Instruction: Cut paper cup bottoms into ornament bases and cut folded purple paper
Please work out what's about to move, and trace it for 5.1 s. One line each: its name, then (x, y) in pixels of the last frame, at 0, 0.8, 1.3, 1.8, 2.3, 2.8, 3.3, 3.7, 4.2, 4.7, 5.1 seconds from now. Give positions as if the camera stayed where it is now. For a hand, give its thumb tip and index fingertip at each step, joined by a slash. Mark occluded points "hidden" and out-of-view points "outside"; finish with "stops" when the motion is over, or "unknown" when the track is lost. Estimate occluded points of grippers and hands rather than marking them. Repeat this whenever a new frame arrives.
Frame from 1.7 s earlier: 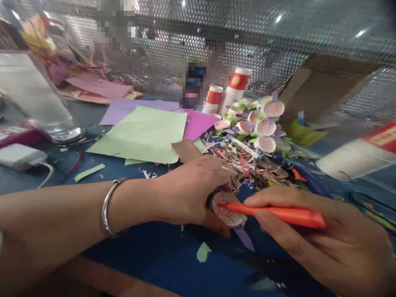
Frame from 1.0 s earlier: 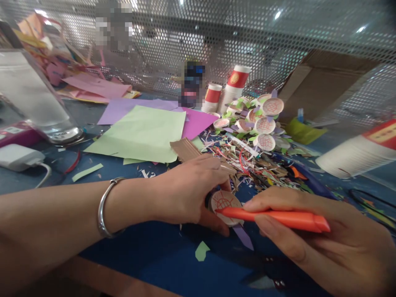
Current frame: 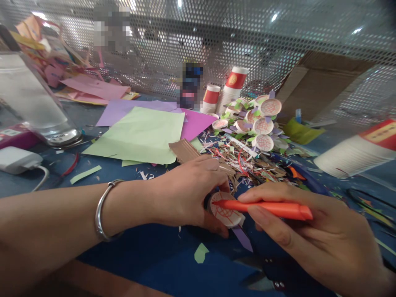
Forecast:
orange marker pen: (262, 208) (266, 209) (275, 216) (280, 217) (280, 218) (283, 218) (335, 181) (274, 168) (278, 166) (321, 157) (321, 183)
round cup-bottom ornament with purple tabs: (226, 210) (227, 209) (225, 209) (225, 209) (225, 209) (226, 208) (230, 188) (235, 180) (241, 181) (238, 168) (232, 170)
left hand: (231, 239)/(226, 199) (231, 239)/(226, 200) (231, 239)/(227, 196) (230, 239)/(226, 196) (230, 239)/(228, 195) (233, 240)/(229, 196) (235, 213)/(233, 169) (234, 196)/(239, 164) (254, 209)/(245, 150) (251, 191)/(245, 153) (248, 193)/(239, 160)
right hand: (251, 211)/(243, 210) (251, 208)/(241, 205) (259, 211)/(253, 218) (262, 208)/(258, 218) (261, 211)/(255, 220) (266, 211)/(266, 225) (319, 181)/(302, 163) (255, 176)/(248, 165) (262, 175)/(256, 170) (305, 164)/(288, 141) (300, 191)/(287, 171)

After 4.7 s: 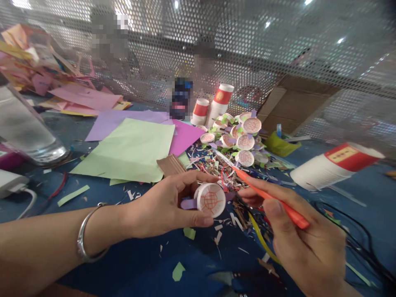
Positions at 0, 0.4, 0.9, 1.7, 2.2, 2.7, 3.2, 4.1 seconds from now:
orange marker pen: (271, 197) (268, 221) (262, 224) (262, 228) (262, 229) (265, 232) (263, 231) (267, 233)
left hand: (217, 224)/(218, 183) (215, 224)/(214, 188) (213, 227)/(214, 192) (213, 225)/(215, 192) (213, 224)/(216, 190) (213, 228)/(216, 192) (214, 232)/(219, 194) (216, 224)/(216, 191)
right hand: (261, 200)/(249, 180) (257, 224)/(244, 210) (251, 223)/(236, 211) (253, 225)/(236, 216) (252, 222)/(236, 217) (255, 223)/(238, 216) (254, 225)/(237, 218) (257, 225)/(242, 218)

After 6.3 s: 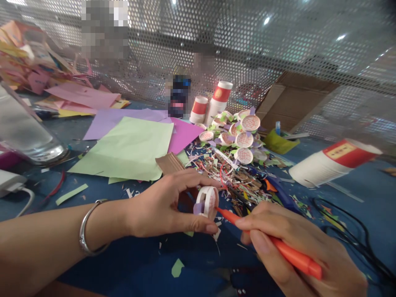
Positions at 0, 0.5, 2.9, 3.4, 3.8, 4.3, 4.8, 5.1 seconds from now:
orange marker pen: (268, 240) (275, 248) (260, 190) (262, 189) (257, 197) (234, 209) (235, 210) (238, 203)
round cup-bottom ornament with purple tabs: (207, 205) (212, 210) (227, 199) (229, 196) (222, 204) (210, 227) stops
left hand: (220, 237)/(224, 189) (215, 251)/(228, 196) unknown
right hand: (258, 232)/(240, 228) (262, 243)/(245, 245) (247, 197)/(243, 188) (247, 194)/(245, 187) (239, 202)/(237, 195) (221, 217)/(222, 215) (222, 219)/(220, 213) (228, 215)/(220, 202)

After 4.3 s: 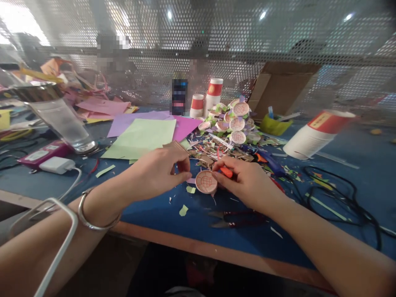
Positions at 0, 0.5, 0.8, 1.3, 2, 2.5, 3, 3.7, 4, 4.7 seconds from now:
round cup-bottom ornament with purple tabs: (206, 182) (207, 183) (206, 184) (199, 167) (196, 153) (190, 139) (191, 140) (193, 149) (191, 152) (187, 162)
blue hot glue gun: (267, 159) (267, 159) (267, 159) hidden hidden (261, 156) (274, 148) (260, 138) (258, 140) (267, 142)
left hand: (190, 172)/(187, 172) (200, 168)/(197, 166) (213, 197)/(211, 178) (195, 175)/(208, 160) (204, 145)/(200, 147) (197, 142)/(195, 136) (196, 137)/(196, 139) (197, 149)/(201, 142) (195, 149)/(195, 142) (190, 162)/(193, 155)
right hand: (213, 173)/(215, 175) (215, 176)/(215, 175) (220, 174)/(214, 168) (218, 169)/(214, 164) (227, 160)/(231, 160) (266, 162)/(270, 159) (270, 151)/(275, 153) (249, 151)/(262, 156) (243, 154)/(252, 157) (254, 152)/(264, 157)

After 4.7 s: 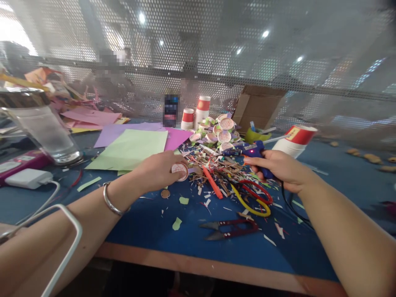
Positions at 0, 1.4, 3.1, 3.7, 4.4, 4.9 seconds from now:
blue hot glue gun: (252, 152) (266, 149) hidden (269, 140) stops
left hand: (183, 171)/(186, 165) (213, 158)/(210, 161) (220, 148)/(225, 147) (212, 142)/(217, 142) (214, 140)/(217, 146) (213, 145)/(211, 152)
right hand: (243, 160)/(252, 165) (253, 157)/(265, 161) unknown

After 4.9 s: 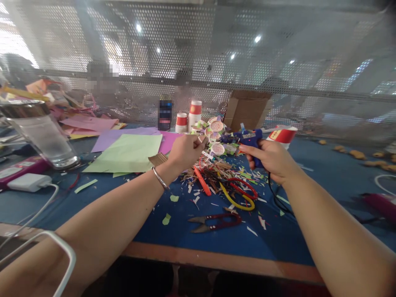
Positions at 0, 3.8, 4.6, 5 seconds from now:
round cup-bottom ornament with purple tabs: (173, 174) (173, 174) (178, 166) (181, 161)
blue hot glue gun: (249, 139) (248, 135) (239, 140) (235, 143)
right hand: (237, 147)/(246, 154) (234, 144)/(243, 155) (224, 150)/(234, 158) (218, 152)/(223, 161)

